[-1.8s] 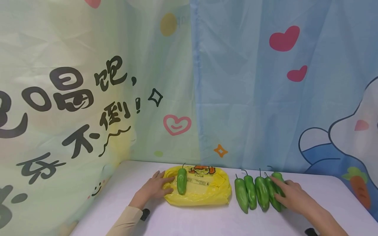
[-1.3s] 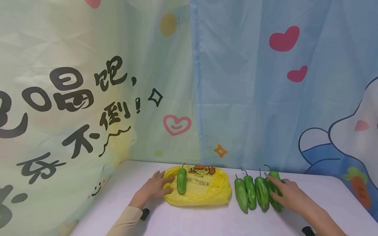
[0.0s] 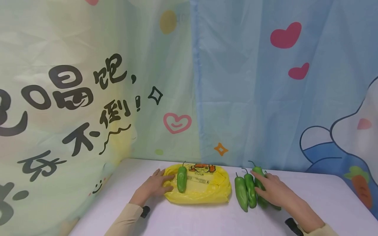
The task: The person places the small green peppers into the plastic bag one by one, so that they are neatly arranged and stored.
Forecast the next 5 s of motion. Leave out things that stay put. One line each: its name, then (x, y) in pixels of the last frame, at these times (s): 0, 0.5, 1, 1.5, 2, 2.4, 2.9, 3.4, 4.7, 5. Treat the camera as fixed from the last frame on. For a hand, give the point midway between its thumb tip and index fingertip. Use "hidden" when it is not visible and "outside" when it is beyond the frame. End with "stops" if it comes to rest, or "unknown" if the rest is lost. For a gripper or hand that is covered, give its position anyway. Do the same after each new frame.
small green pepper: (260, 179) (253, 178) (249, 177) (243, 179) (236, 177) (230, 176) (222, 175) (215, 176) (194, 178) (192, 179)
right hand: (255, 179) (249, 178) (245, 178) (239, 179) (232, 177) (227, 176) (219, 174) (212, 173) (192, 175) (190, 176)

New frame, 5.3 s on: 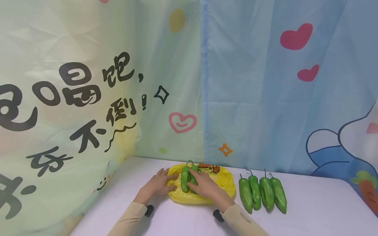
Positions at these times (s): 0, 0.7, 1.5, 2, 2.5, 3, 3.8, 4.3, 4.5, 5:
right hand: (193, 175) (192, 174) (193, 174) (195, 174) (197, 173) (200, 173) (209, 175) (216, 176) (219, 176) (227, 176)

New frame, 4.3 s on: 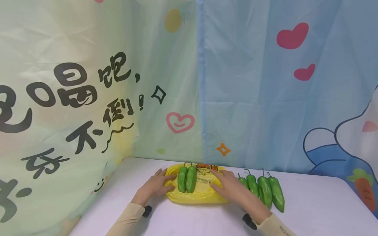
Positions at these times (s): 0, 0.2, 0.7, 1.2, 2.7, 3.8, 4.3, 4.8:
right hand: (214, 175) (217, 176) (225, 176) (231, 178) (255, 180) (273, 184) (274, 187) (273, 188)

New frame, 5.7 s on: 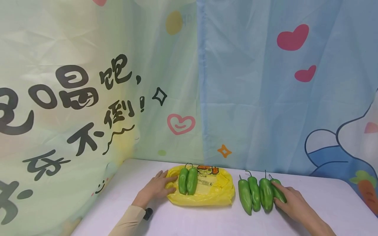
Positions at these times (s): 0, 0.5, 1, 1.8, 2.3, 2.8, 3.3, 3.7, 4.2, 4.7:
small green pepper: (279, 195) (281, 193) (281, 189) (274, 186) (268, 184) (262, 183) (256, 182) (251, 182) (245, 183) (239, 182)
right hand: (276, 189) (277, 186) (277, 182) (270, 180) (264, 179) (259, 177) (252, 177) (248, 178) (242, 178) (237, 178)

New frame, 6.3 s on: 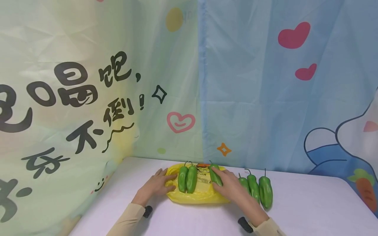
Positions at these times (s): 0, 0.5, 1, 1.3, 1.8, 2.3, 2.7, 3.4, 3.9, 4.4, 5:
small green pepper: (217, 179) (209, 179) (206, 179) (203, 180) stops
right hand: (216, 173) (209, 173) (206, 173) (204, 174) stops

